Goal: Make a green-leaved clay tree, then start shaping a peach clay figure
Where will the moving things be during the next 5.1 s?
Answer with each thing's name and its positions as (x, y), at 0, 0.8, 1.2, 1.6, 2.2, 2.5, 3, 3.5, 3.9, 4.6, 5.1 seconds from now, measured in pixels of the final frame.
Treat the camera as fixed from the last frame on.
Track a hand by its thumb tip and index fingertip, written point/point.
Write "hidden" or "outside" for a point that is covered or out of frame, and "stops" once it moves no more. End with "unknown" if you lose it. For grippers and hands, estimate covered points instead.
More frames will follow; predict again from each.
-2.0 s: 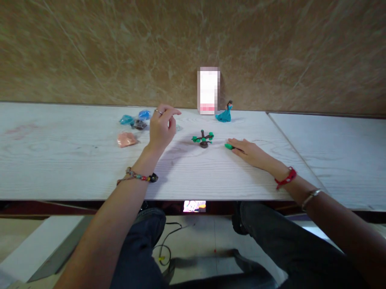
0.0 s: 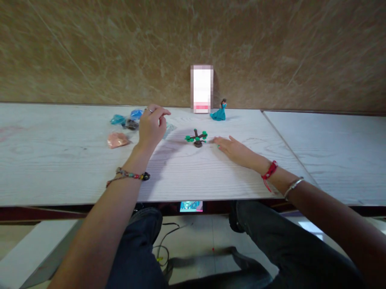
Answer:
green clay disc: hidden hidden hidden hidden hidden (239, 160) (234, 157) (229, 155) stops
left hand: (158, 118)/(169, 116) (159, 119)/(168, 119) (159, 120)/(168, 121) (157, 121)/(166, 121) (159, 121)/(168, 122) (159, 120)/(167, 121) (159, 121)/(167, 121) (160, 123)/(167, 124) stops
right hand: (222, 154)/(212, 148) (216, 159)/(206, 152) (217, 158)/(207, 151) (223, 156)/(214, 148) (222, 160)/(213, 149) (238, 162)/(232, 150) (230, 162)/(221, 153) (231, 162)/(224, 146) (232, 162)/(225, 145) (233, 154)/(226, 139) (226, 155)/(218, 141)

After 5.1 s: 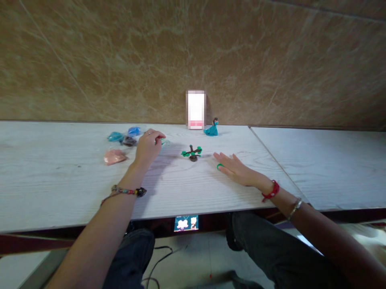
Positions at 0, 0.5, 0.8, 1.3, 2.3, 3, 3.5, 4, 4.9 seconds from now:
green clay disc: (220, 166) (222, 167) (221, 166) (219, 161) (191, 147) stops
left hand: (158, 138)/(166, 139) (158, 139)/(166, 140) (158, 139)/(166, 139) (162, 139)/(169, 139) (186, 145)/(192, 147) (190, 149)/(188, 144) (192, 148)/(187, 140) (192, 147)/(188, 139) (184, 141)/(188, 134)
right hand: (220, 167)/(212, 154) (221, 164)/(213, 154) (220, 167)/(217, 164) (217, 161)/(215, 158) (192, 147)/(190, 146) (192, 146)/(191, 146) (193, 146)/(191, 143) (195, 146)/(194, 145) (191, 147)/(190, 142)

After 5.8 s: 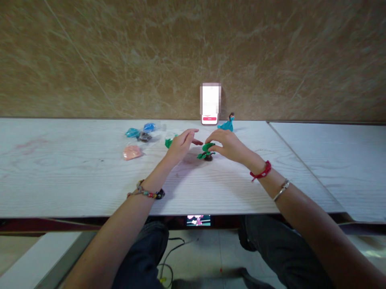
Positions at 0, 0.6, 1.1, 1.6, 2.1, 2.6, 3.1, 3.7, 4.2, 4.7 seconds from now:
green clay disc: (207, 147) (208, 147) (210, 148) (212, 149) (213, 147) (215, 144) (213, 148) stops
left hand: (194, 132)/(199, 131) (199, 141)/(205, 143) (200, 144)/(208, 146) (200, 145)/(206, 149) (195, 148)/(202, 151) (200, 147)/(205, 155) (201, 158)/(206, 151) (204, 161)/(206, 154) (175, 138)/(168, 129) (175, 140)/(173, 130)
right hand: (208, 148)/(204, 146) (218, 167)/(217, 164) (211, 175)/(209, 162) (218, 170)/(212, 162) (223, 162)/(214, 156) (210, 165)/(211, 157) (212, 167)/(214, 160) (214, 159)/(214, 155) (223, 131)/(221, 128) (187, 129)/(182, 129)

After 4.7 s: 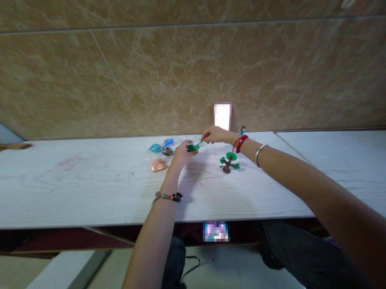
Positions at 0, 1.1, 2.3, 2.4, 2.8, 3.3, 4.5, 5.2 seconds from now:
left hand: (196, 152)/(192, 143) (192, 139)/(188, 136) (185, 148)/(184, 145) (189, 146)/(188, 143) (209, 161)/(208, 164) (225, 171)/(222, 169) (226, 169)/(228, 154) (221, 168)/(220, 147)
right hand: (207, 141)/(202, 142) (201, 143)/(196, 143) (238, 158)/(224, 148) (237, 162)/(221, 155) (230, 166)/(224, 160) (227, 168)/(230, 158) (237, 159)/(236, 161) (237, 157)/(237, 158)

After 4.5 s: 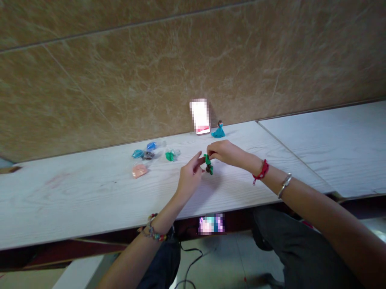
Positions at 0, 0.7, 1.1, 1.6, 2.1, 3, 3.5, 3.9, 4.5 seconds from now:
green clay disc: (207, 159) (208, 159) (213, 159) (215, 170) (213, 162) (215, 158) (211, 158) stops
brown clay tree with green leaves: (209, 166) (210, 164) (213, 166) (215, 173) (217, 166) stops
left hand: (200, 167)/(203, 152) (196, 168)/(194, 147) (201, 163)/(197, 148) (211, 174)/(205, 154) (216, 172)/(205, 148) (216, 164)/(211, 143) (215, 164)/(210, 144) (217, 165)/(208, 143) (212, 175)/(202, 150)
right hand: (210, 156)/(210, 158) (211, 154)/(211, 155) (217, 154)/(213, 156) (219, 167)/(213, 164) (220, 166)/(218, 160) (218, 173)/(213, 153) (218, 172)/(212, 151) (218, 174)/(214, 146) (221, 163)/(214, 150)

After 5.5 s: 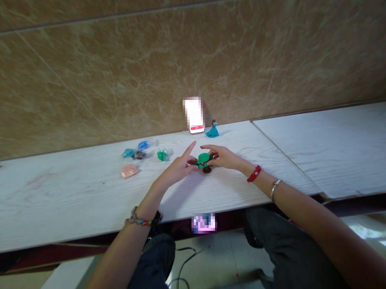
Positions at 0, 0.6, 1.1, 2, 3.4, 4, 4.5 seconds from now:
green clay disc: (204, 157) (202, 159) (207, 157) (202, 159) (202, 159) (216, 146) (211, 154)
brown clay tree with green leaves: (205, 165) (206, 166) (207, 164) (204, 165) (203, 165) (216, 154) (213, 160)
left hand: (197, 168)/(196, 142) (190, 177)/(184, 148) (200, 167)/(194, 144) (197, 172)/(192, 146) (198, 174)/(193, 148) (214, 160)/(210, 137) (213, 167)/(206, 143)
right hand: (207, 164)/(199, 148) (214, 172)/(207, 145) (208, 174)/(203, 146) (207, 172)/(203, 141) (208, 174)/(202, 144) (220, 163)/(214, 136) (218, 168)/(209, 140)

